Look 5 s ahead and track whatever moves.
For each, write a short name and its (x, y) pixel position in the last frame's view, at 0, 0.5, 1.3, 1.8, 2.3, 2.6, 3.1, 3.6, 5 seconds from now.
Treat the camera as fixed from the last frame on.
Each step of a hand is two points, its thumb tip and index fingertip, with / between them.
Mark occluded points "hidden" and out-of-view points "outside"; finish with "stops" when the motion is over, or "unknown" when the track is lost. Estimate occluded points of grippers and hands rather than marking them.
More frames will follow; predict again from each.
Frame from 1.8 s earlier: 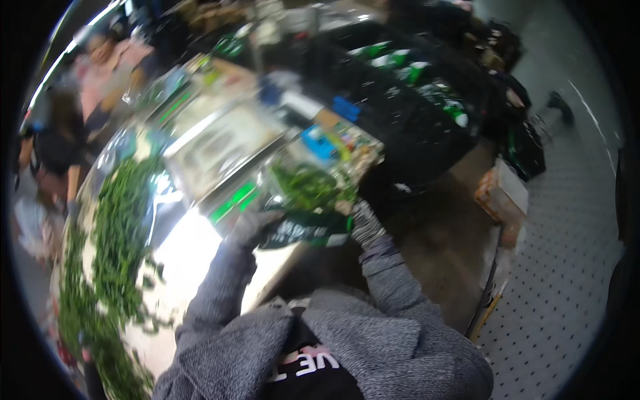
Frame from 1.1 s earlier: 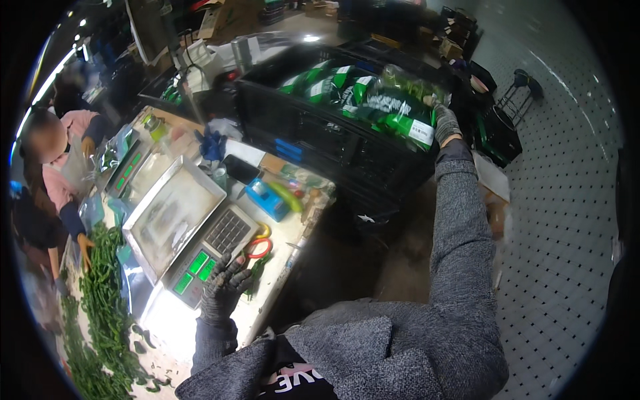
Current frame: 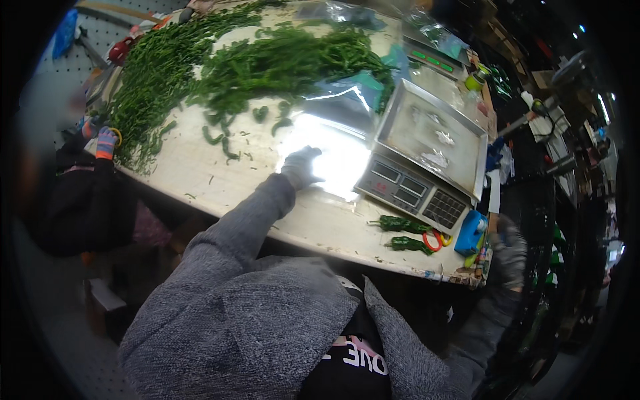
clear plastic bag with teal label: (332, 138) (332, 139) (318, 153) (318, 156) (321, 167) (317, 159) (303, 149) (211, 131) (203, 138)
left hand: (323, 178)/(320, 156) (320, 147)/(321, 148) (324, 204)/(323, 190) (325, 199)/(323, 193) (302, 182)/(303, 181) (312, 188)/(319, 181) (297, 221)/(310, 203) (224, 168)/(231, 141) (232, 176)/(231, 143)
right hand: (496, 235)/(499, 220) (333, 224)/(334, 213) (329, 203)/(328, 200) (338, 205)/(341, 207) (335, 239)/(339, 240) (321, 207)/(327, 201) (303, 176)/(310, 143) (236, 165)/(235, 155) (269, 142)/(257, 124)

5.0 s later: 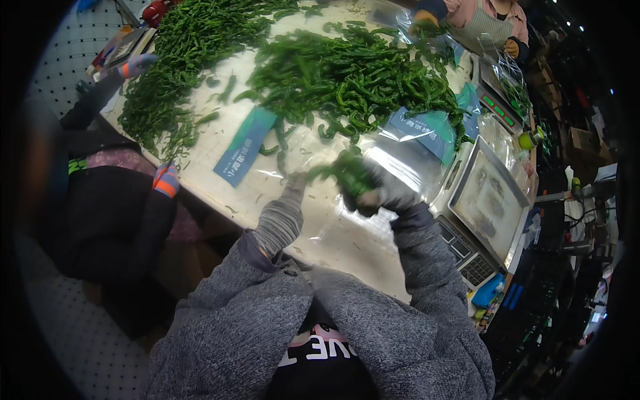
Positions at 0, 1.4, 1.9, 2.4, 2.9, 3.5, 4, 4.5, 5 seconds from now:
clear plastic bag with teal label: (275, 170) (280, 164) (277, 164) (273, 163) (264, 164) (264, 164) (244, 165) (261, 164) (260, 166)
handful of green peppers: (346, 175) (281, 166) (278, 163) (274, 158) (268, 166) hidden hidden hidden hidden
handful of green peppers: hidden (347, 106) (340, 123) (360, 192) (312, 194) (281, 160) (275, 161) (267, 163) (269, 167)
handful of green peppers: hidden hidden hidden hidden hidden hidden (323, 144) (323, 144) (303, 139)
left hand: (294, 208)/(301, 172) (295, 221)/(305, 183) (294, 220)/(303, 183) (301, 207)/(302, 170) (288, 199)/(295, 158) (261, 182)/(262, 157) (269, 178)/(264, 143) (249, 177)/(243, 141) (254, 186)/(250, 148)
right hand: (356, 194)/(341, 164) (336, 124)/(343, 89) (334, 122)/(341, 96) (368, 180)/(345, 174) (310, 216)/(303, 178) (290, 172)/(282, 133) (269, 183)/(263, 151) (318, 138)/(333, 104) (314, 151)/(314, 125)

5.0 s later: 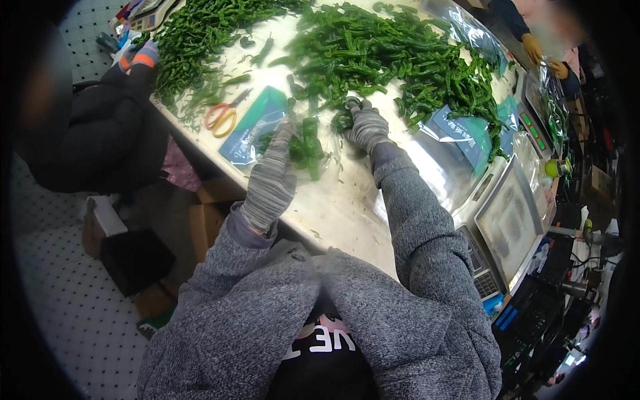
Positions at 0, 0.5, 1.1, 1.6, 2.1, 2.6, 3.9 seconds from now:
clear plastic bag with teal label: (296, 143) (300, 146) (293, 149) (307, 125) (300, 135) (299, 161) (273, 160)
handful of green peppers: (346, 120) (369, 129) (295, 156) hidden hidden hidden hidden
handful of green peppers: hidden hidden hidden hidden (341, 129) (340, 161) hidden
left hand: (284, 163)/(287, 122) (291, 162)/(296, 125) (266, 154)/(266, 116) (257, 147)/(255, 102) (263, 124)/(268, 69) (267, 155)/(270, 108) (242, 181)/(246, 129)
right hand: (349, 132)/(353, 105) (372, 103)/(384, 80) (322, 139)/(334, 131) (355, 93)/(362, 107) (337, 130)/(350, 104) (341, 166)/(343, 156) (381, 138)/(383, 134)

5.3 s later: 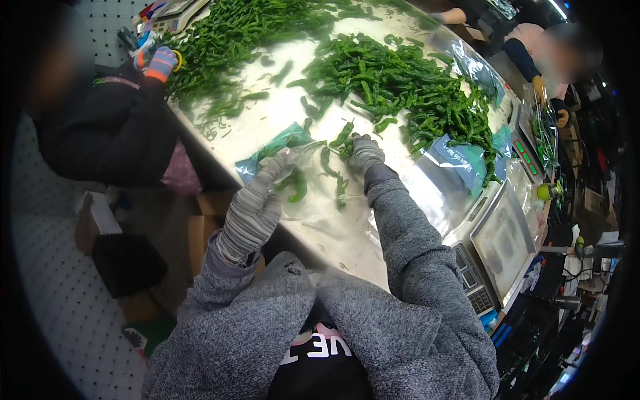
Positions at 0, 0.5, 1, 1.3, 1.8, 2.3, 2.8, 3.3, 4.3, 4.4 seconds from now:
clear plastic bag with teal label: (298, 175) (290, 180) (279, 167) (285, 158) (272, 159) (254, 165) (253, 166) (269, 173) stops
handful of green peppers: (346, 143) (365, 202) (283, 157) (286, 156) hidden hidden hidden hidden hidden hidden
handful of green peppers: hidden hidden hidden hidden hidden (330, 146) (341, 122) (354, 113) (282, 174) (281, 175)
left hand: (274, 197)/(287, 157) (292, 200)/(299, 157) (262, 179)/(263, 131) (254, 150)/(256, 114) (227, 148)/(225, 111) (218, 172)/(217, 135) (233, 176)/(230, 139) (263, 185)/(263, 140) (260, 199)/(267, 153) (259, 199)/(265, 152)
right hand: (349, 157)/(356, 138) (354, 207)/(332, 175) (290, 170)/(292, 147) (304, 148)/(318, 143) (332, 197)/(328, 188) (322, 158)/(331, 146) (330, 131)/(341, 126) (340, 141)/(338, 132) (275, 174)/(277, 158) (277, 175)/(276, 158)

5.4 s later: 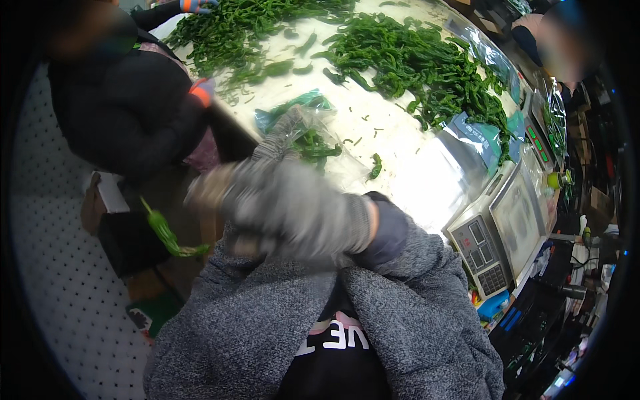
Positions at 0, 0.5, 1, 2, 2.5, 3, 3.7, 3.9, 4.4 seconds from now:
clear plastic bag with teal label: (310, 142) (315, 141) (314, 129) (303, 111) (359, 125) (546, 207) (524, 240) (524, 240) (514, 230)
left hand: (296, 157)/(294, 114) (298, 145)/(300, 99) (293, 140)/(295, 98) (281, 126)/(303, 82) (308, 93)/(338, 61) (601, 140)/(600, 129) (480, 205)/(491, 215) (467, 201)/(481, 198) (477, 214)/(466, 217)
right hand: (234, 206)/(215, 188) (376, 158)/(375, 151) (379, 89)/(388, 77) (322, 130)/(319, 92) (426, 103)/(422, 113) (604, 228)/(600, 224) (483, 299)/(478, 299) (485, 300)/(487, 299) (474, 279)/(480, 279)

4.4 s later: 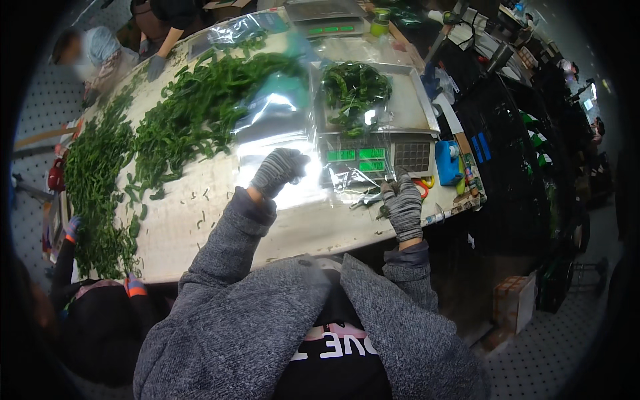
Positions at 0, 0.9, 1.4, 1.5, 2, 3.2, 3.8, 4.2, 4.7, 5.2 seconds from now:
clear plastic bag with teal label: (355, 115) (350, 123) (352, 118) (353, 118) (359, 113) (366, 75) (353, 121) stops
left hand: (304, 156)/(303, 168) (309, 180)/(307, 189) (312, 178)/(312, 183) (310, 175)/(310, 181) (296, 167)/(293, 130) outside (301, 105)/(308, 111) (317, 112)/(311, 104) (354, 115)/(357, 94) (317, 124)/(321, 107)
right hand: (385, 184)/(393, 175) (312, 195)/(312, 179) (326, 194)/(326, 176) (347, 200)/(351, 174) (442, 282)/(446, 280) (461, 9)/(453, 11) (417, 109)/(415, 113) (396, 128)/(396, 125) (396, 121)/(403, 120) (390, 142)/(397, 136)

